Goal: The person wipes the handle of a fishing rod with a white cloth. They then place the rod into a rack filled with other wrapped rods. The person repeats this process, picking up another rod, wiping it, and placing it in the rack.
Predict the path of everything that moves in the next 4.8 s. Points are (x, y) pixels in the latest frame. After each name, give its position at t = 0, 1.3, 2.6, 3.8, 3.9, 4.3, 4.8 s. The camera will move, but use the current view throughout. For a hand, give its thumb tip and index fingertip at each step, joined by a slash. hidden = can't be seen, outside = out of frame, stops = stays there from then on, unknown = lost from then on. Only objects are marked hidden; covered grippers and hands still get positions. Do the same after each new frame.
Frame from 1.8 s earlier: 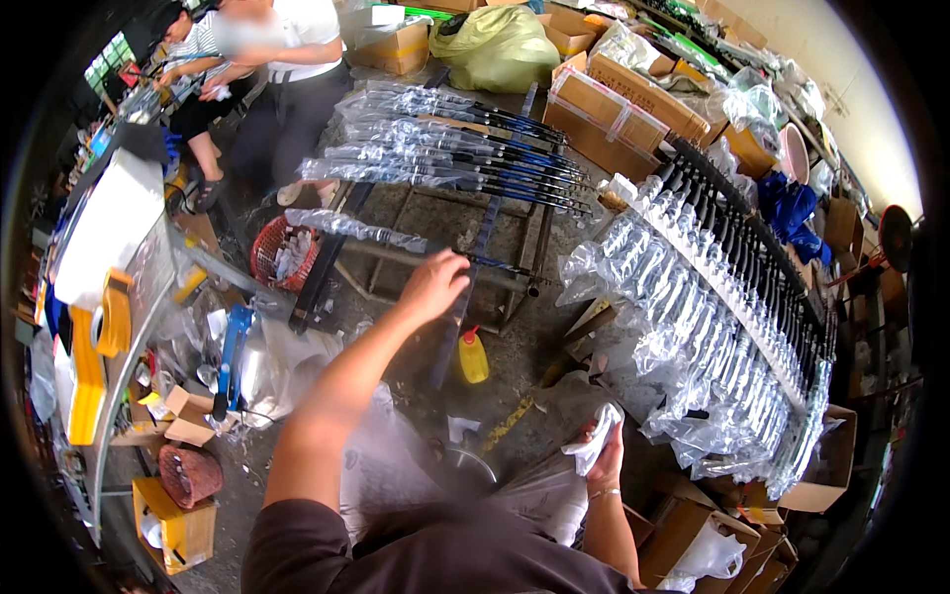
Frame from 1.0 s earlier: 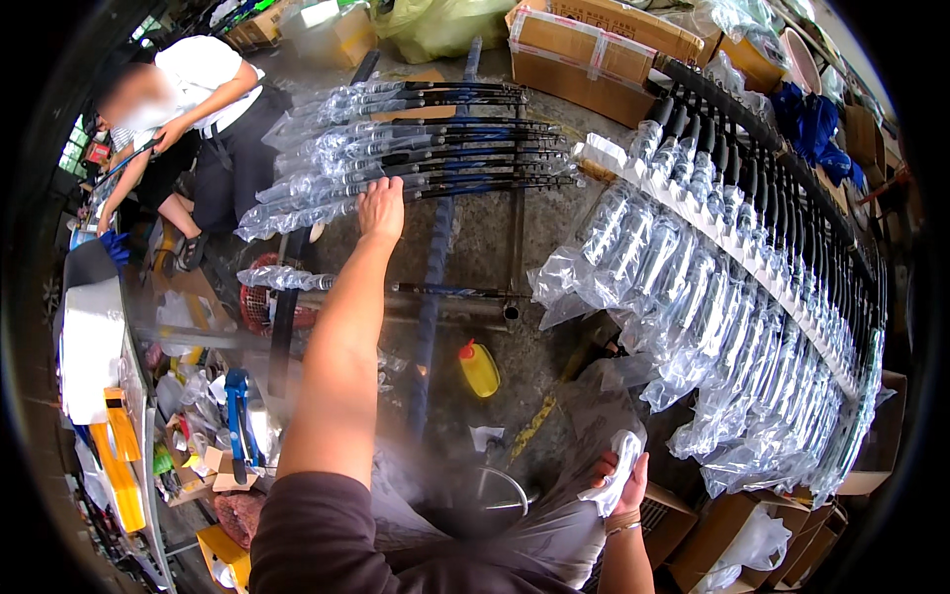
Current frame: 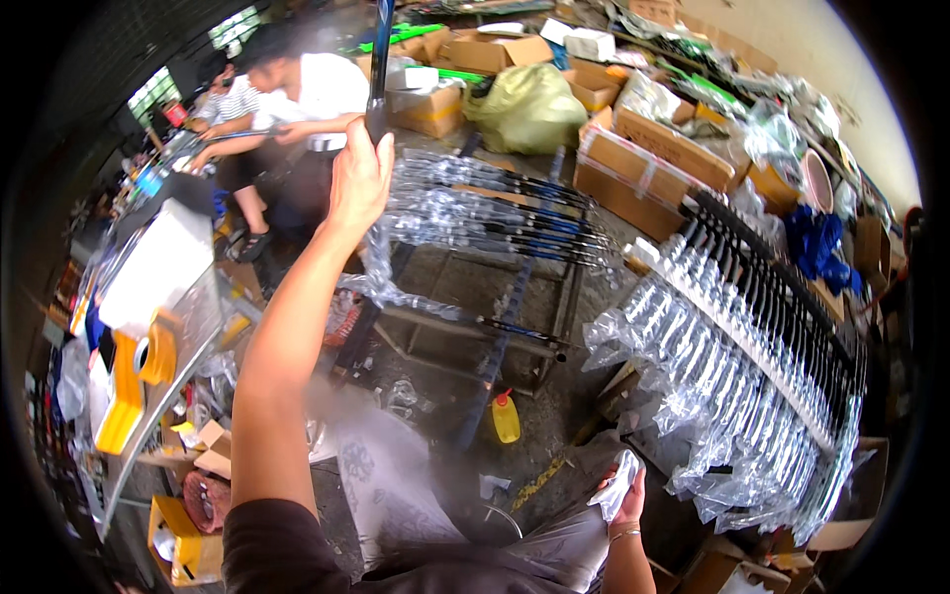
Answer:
black and blue fishing rod with plastic-wrapped butt: (377, 107) (252, 429) (334, 391) (380, 374) (381, 387) (387, 390) (364, 381)
white cloth: (616, 484) (537, 446) (409, 451) (391, 408) (388, 427) (397, 465) (445, 464)
left hand: (392, 139)/(378, 128) (291, 459)/(323, 427) (388, 467)/(387, 431) (426, 480)/(413, 455) (428, 481)/(415, 456) (431, 482)/(416, 456) (413, 470)/(404, 452)
right hand: (646, 469)/(626, 460) (538, 431)/(534, 422) (386, 475)/(390, 437) (416, 444)/(391, 422) (415, 456)/(390, 437) (416, 487)/(393, 466) (454, 442)/(436, 398)

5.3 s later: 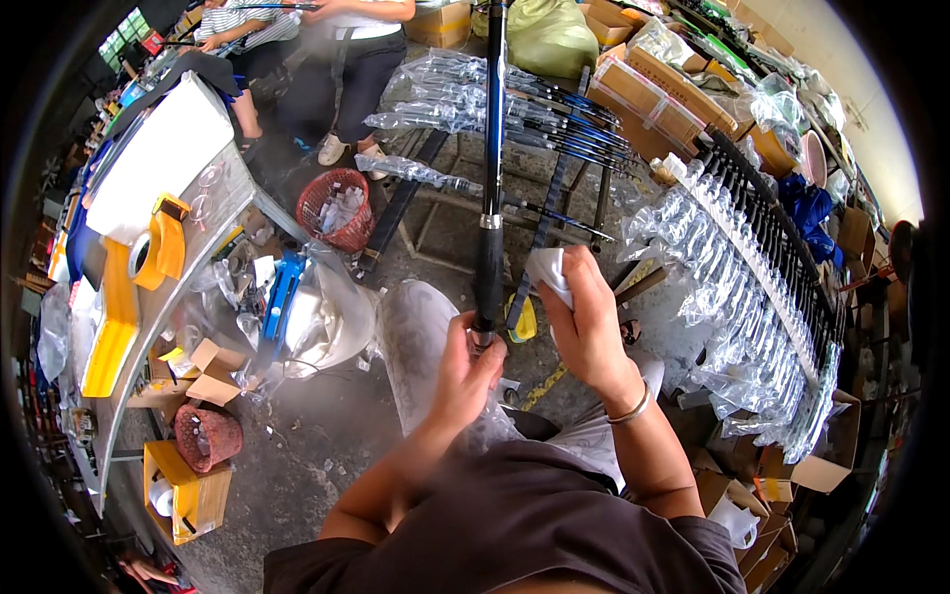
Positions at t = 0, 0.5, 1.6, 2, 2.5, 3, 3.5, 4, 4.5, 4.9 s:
black and blue fishing rod with plastic-wrapped butt: (491, 221) (501, 225) (524, 213) (519, 227) (530, 232) (524, 237) (539, 228) (548, 222) (560, 225) (554, 253)
white cloth: (548, 273) (514, 286) (543, 260) (537, 266) (554, 267) (555, 266) (557, 264) (560, 258) (573, 262) (558, 318)
left hand: (501, 342)/(489, 326) (515, 353)/(492, 327) (500, 353)/(514, 342) (493, 349)/(516, 346) (500, 356)/(521, 360) (499, 360)/(521, 361) (513, 356)/(523, 360) (521, 354)/(527, 358) (526, 359)/(532, 359) (528, 360)/(534, 361)
right hand: (546, 290)/(548, 266) (526, 313)/(509, 289) (533, 264)/(550, 245) (532, 278)/(544, 269) (546, 285)/(560, 265) (547, 280)/(562, 265) (559, 281)/(567, 262) (563, 280)/(570, 258) (573, 291)/(580, 270) (559, 331)/(567, 313)

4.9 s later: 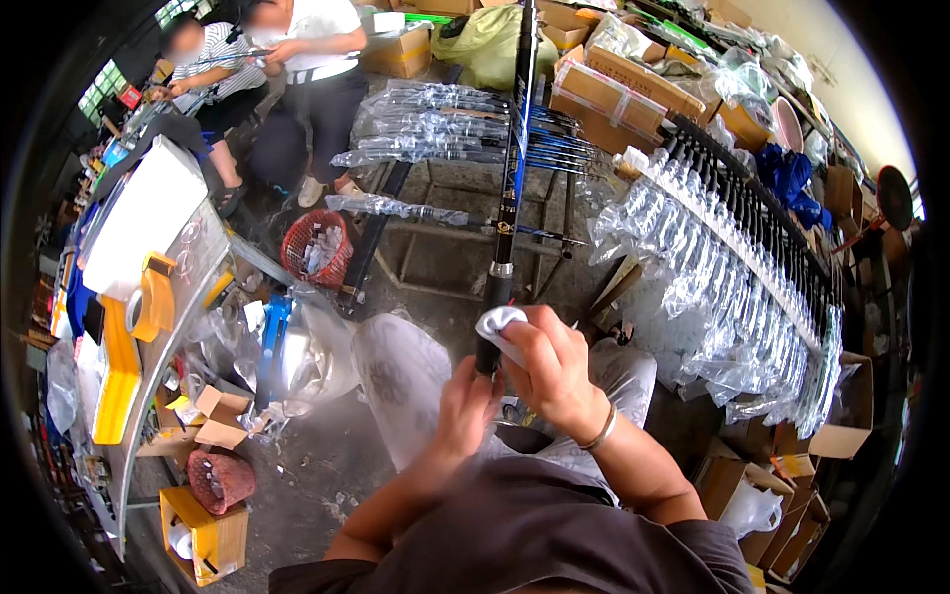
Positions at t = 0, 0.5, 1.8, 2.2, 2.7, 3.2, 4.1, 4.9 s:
black and blue fishing rod with plastic-wrapped butt: (502, 264) (495, 257) (468, 196) (473, 200) (494, 187) (512, 185) (545, 203) (549, 216)
white cloth: (502, 328) (543, 288) (551, 323) (546, 318) (603, 301) (579, 253) (565, 233) (556, 257)
left hand: (488, 373)/(498, 372) (482, 370)/(495, 369) (453, 321)/(482, 328) (458, 321)/(485, 327) (468, 308)/(496, 319) (477, 311)/(505, 327) (503, 332)/(519, 345) (500, 338)/(517, 353)
right hand: (508, 340)/(505, 323) (530, 301)/(545, 276) (575, 314)/(546, 300) (550, 345)/(541, 316) (598, 286)/(608, 283) (559, 263)/(565, 233) (561, 247)/(567, 227) (558, 269)/(561, 253)

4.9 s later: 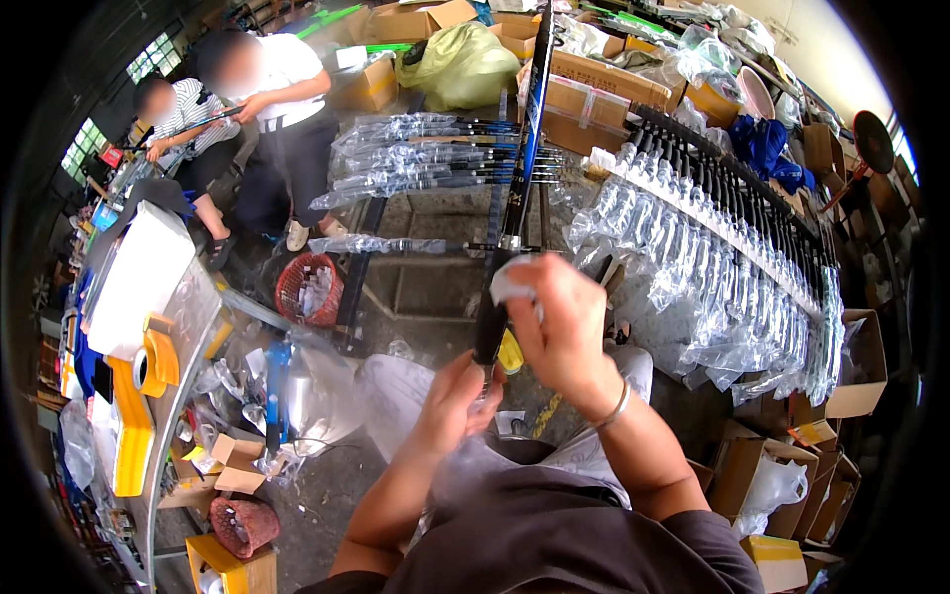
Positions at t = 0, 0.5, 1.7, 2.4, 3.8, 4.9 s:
black and blue fishing rod with plastic-wrapped butt: (509, 241) (501, 234) (557, 246) (549, 236) (511, 239) (534, 233)
white cloth: (514, 282) (514, 308) (530, 274) (522, 296) (560, 335) (526, 267)
left hand: (476, 365)/(498, 377) (473, 357)/(495, 368) (475, 356)/(459, 335) (489, 364)/(474, 342) (473, 354)/(461, 340) (479, 357)/(462, 342)
right hand: (518, 293)/(517, 278) (508, 322)/(510, 301) (535, 292)/(535, 276) (533, 314)/(529, 290) (575, 330)/(560, 314) (531, 290)/(515, 259)

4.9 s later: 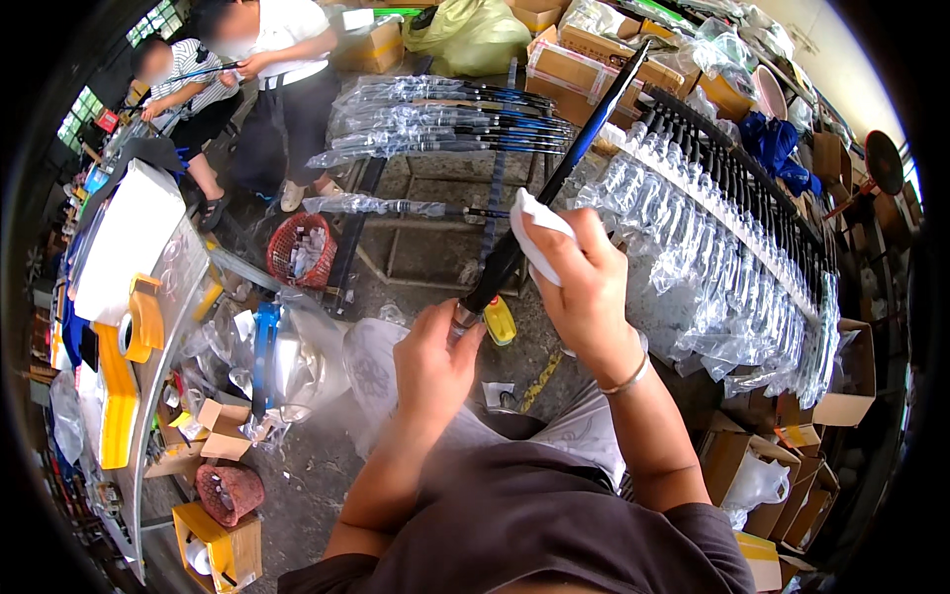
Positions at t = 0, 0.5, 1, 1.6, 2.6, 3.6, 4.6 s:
black and blue fishing rod with plastic-wrapped butt: (545, 199) (519, 199) (500, 258) (541, 193) (532, 213) (533, 223) (526, 241)
white cloth: (537, 232) (585, 298) (516, 218) (541, 232) (535, 253) (544, 260) (553, 283)
left hand: (479, 326)/(461, 309) (478, 326)/(463, 318) (480, 324)/(465, 306) (494, 327)/(483, 323) (472, 345)/(501, 364) (459, 349)/(506, 386) (450, 369)/(494, 412)
right hand: (540, 257)/(527, 222) (596, 265)/(576, 269) (532, 248)/(522, 199) (558, 257)/(538, 219) (548, 262)/(539, 236) (558, 269)/(554, 245) (546, 289)/(555, 285)

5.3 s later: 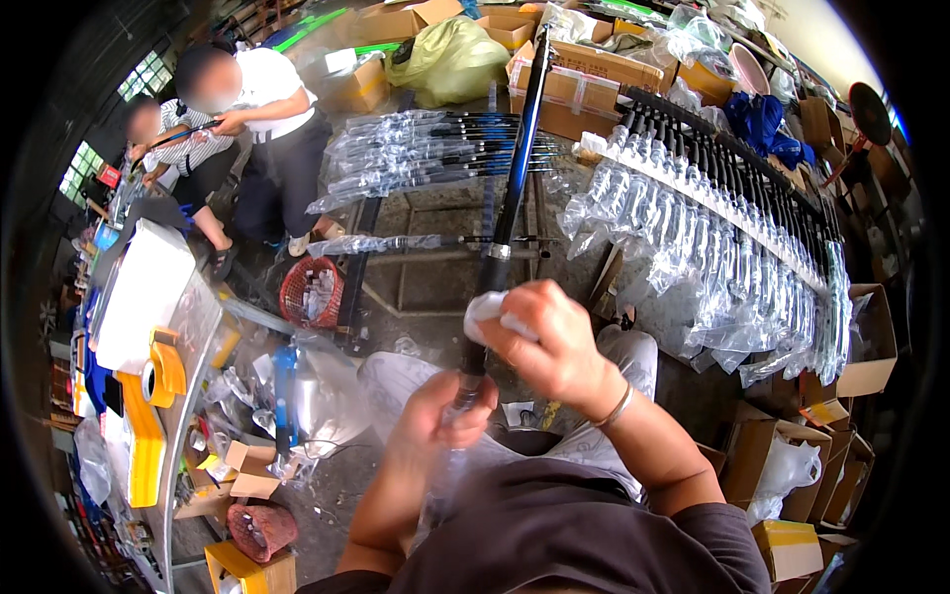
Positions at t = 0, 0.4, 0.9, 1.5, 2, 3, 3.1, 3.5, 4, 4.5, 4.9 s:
black and blue fishing rod with plastic-wrapped butt: (499, 251) (501, 250) (506, 249) (524, 243) (523, 234) (525, 256) (518, 286) (535, 278) (552, 291) (540, 286) (541, 285)
white cloth: (490, 315) (490, 334) (510, 285) (520, 314) (494, 329) (592, 255) (552, 260) (574, 235) (592, 233) (572, 236) (576, 228)
left hand: (444, 371)/(490, 405) (448, 369)/(495, 406) (451, 373)/(496, 400) (481, 372)/(496, 384) (490, 369)/(478, 359) (476, 371)/(461, 359) (484, 377)/(472, 364) (497, 396)/(489, 388) (501, 406)/(513, 402) (502, 396)/(493, 397) (502, 393)/(491, 378)
right hand: (505, 349)/(486, 317) (510, 351)/(495, 329) (522, 312)/(505, 278) (526, 337)/(514, 311) (510, 350)/(491, 318) (587, 269)/(578, 235) (558, 281)/(546, 253) (579, 254)/(563, 229) (581, 246)/(578, 240) (572, 250)/(562, 242) (590, 227)/(578, 218)

